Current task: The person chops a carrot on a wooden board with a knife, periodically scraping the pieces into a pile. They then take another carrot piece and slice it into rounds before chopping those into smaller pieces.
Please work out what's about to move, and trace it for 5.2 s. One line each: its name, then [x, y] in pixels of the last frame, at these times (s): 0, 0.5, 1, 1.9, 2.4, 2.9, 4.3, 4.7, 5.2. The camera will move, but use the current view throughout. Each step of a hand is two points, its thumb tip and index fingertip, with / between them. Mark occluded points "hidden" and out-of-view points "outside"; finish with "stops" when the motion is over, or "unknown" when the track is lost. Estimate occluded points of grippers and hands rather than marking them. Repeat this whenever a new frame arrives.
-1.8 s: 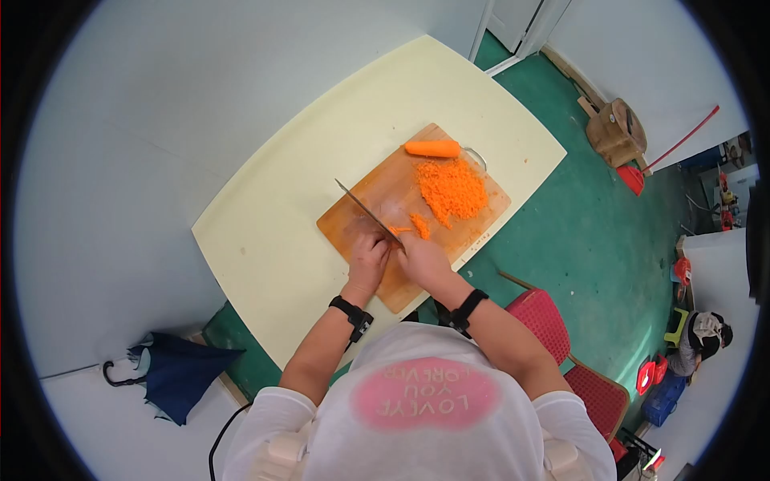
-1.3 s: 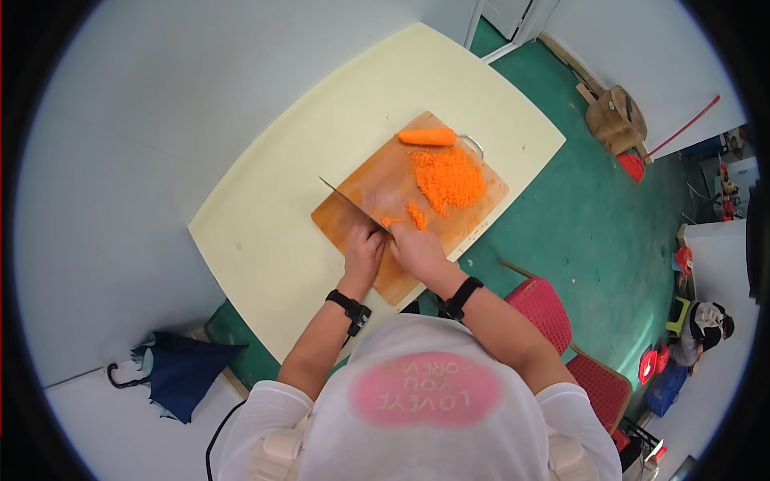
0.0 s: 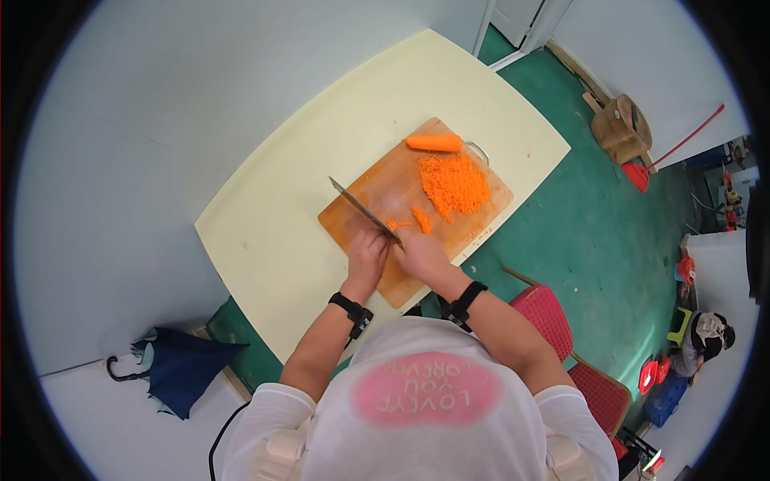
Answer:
kitchen cleaver: [367, 213] [381, 220] [373, 216] [421, 207] [418, 210] [417, 209] [396, 201] [410, 202] [392, 200]
bunch of thin carrot strips: [387, 230] [388, 234] [389, 234] [405, 234] [404, 228] stops
left hand: [386, 245]/[386, 240] [384, 246]/[383, 241] [387, 245]/[385, 241] [399, 237]/[402, 227] [402, 236]/[399, 219] [407, 236]/[406, 225] [403, 232]/[402, 227] stops
right hand: [395, 244]/[400, 238] [409, 256]/[416, 251] [399, 254]/[405, 250] [437, 247]/[444, 242] [436, 252]/[442, 245] [436, 250]/[443, 244] [414, 247]/[422, 241] [425, 246]/[432, 237] [412, 245]/[419, 237]

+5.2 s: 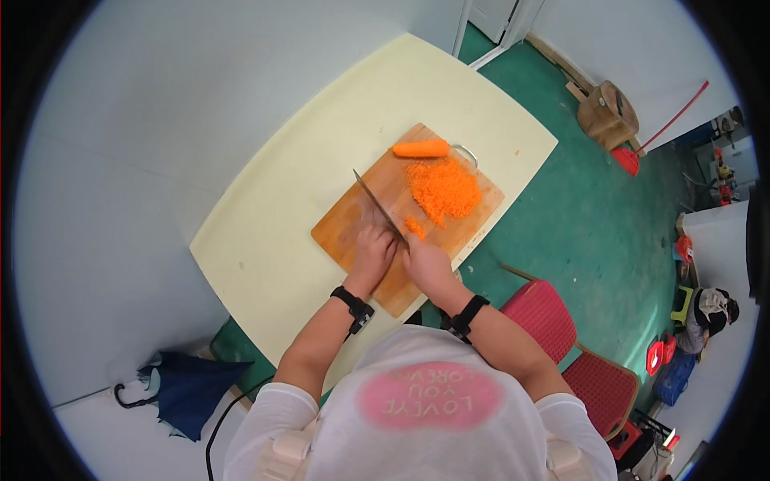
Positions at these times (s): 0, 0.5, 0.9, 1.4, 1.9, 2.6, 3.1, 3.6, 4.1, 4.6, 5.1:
kitchen cleaver: [383, 210] [393, 211] [422, 205] [420, 210] [394, 223] [381, 218] [382, 211] [376, 213] [375, 215] [380, 221] [376, 213]
bunch of thin carrot strips: [398, 236] [399, 232] [398, 235] [390, 239] [393, 240] [391, 240] [392, 237] [393, 235] [393, 236] [392, 238] [384, 249]
left hand: [396, 243]/[394, 238] [392, 237]/[392, 232] [396, 226]/[399, 223] [380, 229]/[378, 227] [390, 245]/[388, 236] [389, 245]/[388, 240] [390, 244]/[389, 240] [389, 244]/[388, 239] [387, 244]/[386, 240] [385, 247]/[384, 242] [388, 252]/[386, 244]
right hand: [406, 254]/[412, 245] [415, 252]/[420, 243] [439, 252]/[442, 237] [437, 255]/[439, 236] [419, 263]/[426, 257] [407, 262]/[413, 255] [405, 251]/[411, 245] [399, 252]/[406, 247] [398, 256]/[405, 251] [403, 261]/[411, 255] [397, 251]/[404, 247]

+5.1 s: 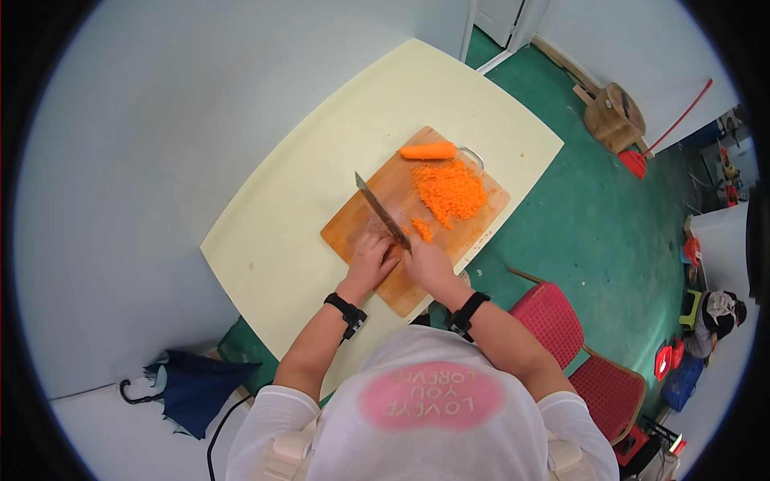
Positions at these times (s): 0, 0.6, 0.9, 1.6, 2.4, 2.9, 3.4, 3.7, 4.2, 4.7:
kitchen cleaver: [384, 214] [386, 226] [379, 217] [384, 218] [380, 223] [379, 213] [366, 213] [374, 224] [373, 226] [358, 245]
left hand: [395, 252]/[393, 245] [394, 246]/[392, 242] [394, 248]/[392, 243] [390, 247]/[387, 243] [387, 246]/[384, 242] [386, 246]/[383, 244] [384, 248]/[383, 243] [382, 249]/[379, 245] [361, 250]/[360, 248] [343, 263]/[341, 261]
right hand: [404, 252]/[411, 247] [410, 263]/[418, 257] [403, 252]/[410, 247] [404, 251]/[411, 246] [403, 262]/[410, 256] [397, 246]/[404, 239] [390, 248]/[397, 244] [399, 259]/[405, 252] [400, 260]/[405, 253] [395, 273]/[400, 269]

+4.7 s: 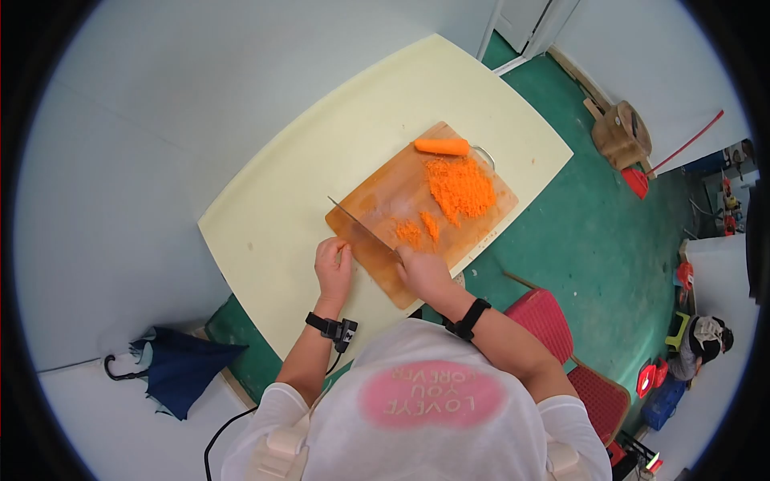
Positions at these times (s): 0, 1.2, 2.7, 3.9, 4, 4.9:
kitchen cleaver: [366, 232] [391, 208] [430, 225] [492, 156] [503, 152] [556, 195]
left hand: [348, 250]/[346, 247] [388, 226]/[385, 222] [395, 246]/[393, 245] [437, 193]/[452, 195] [445, 184]/[455, 188] [448, 151]/[452, 139]
right hand: [401, 264]/[406, 260] [414, 248]/[419, 244] [470, 240]/[470, 233] [504, 176]/[499, 182] [517, 175]/[512, 179] [563, 228]/[561, 232]

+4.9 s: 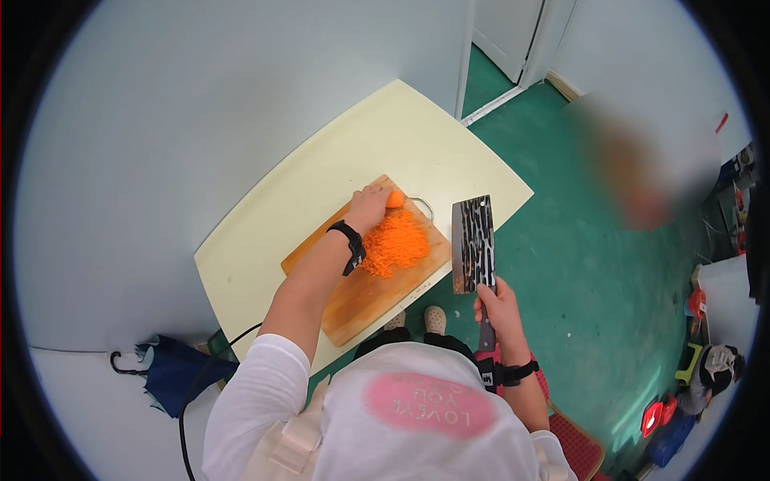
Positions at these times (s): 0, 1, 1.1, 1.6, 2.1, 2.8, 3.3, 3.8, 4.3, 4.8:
kitchen cleaver: [475, 250] [423, 209] [425, 214] [407, 231] [410, 225] [378, 256] [373, 257] [369, 255] [356, 274] [346, 283]
large carrot piece: [387, 198] [320, 287] [323, 289] [338, 286] [338, 290] [340, 291] [344, 286] [345, 279] stops
left hand: [382, 206]/[388, 193] [325, 285]/[317, 276] [327, 286]/[319, 277] [342, 283]/[332, 275] [337, 283]/[323, 274] [343, 290]/[331, 276] [346, 282]/[333, 270] [350, 284]/[336, 268] [346, 288]/[334, 282] [343, 282]/[334, 278]
right hand: [480, 285]/[480, 289] [449, 248]/[454, 246] [451, 250]/[455, 248] [444, 265]/[446, 261] [435, 262]/[441, 254] [405, 283]/[410, 274] [406, 286]/[410, 283] [405, 288]/[408, 283] [393, 296]/[395, 288] [387, 302]/[388, 293]

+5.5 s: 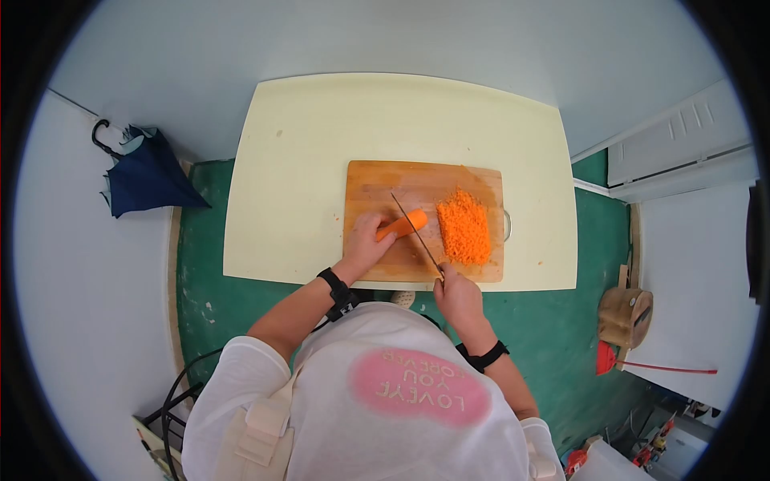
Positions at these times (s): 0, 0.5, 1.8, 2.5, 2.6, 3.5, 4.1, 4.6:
kitchen cleaver: [417, 236] [417, 236] [418, 234] [427, 230] [429, 227] [436, 233] [429, 216] [426, 216]
large carrot piece: [401, 226] [405, 224] [404, 225] [407, 226] [411, 226] stops
left hand: [391, 233]/[385, 222] [402, 234]/[401, 219] [396, 240]/[396, 218] [414, 234]/[408, 226] [421, 233]/[416, 223] stops

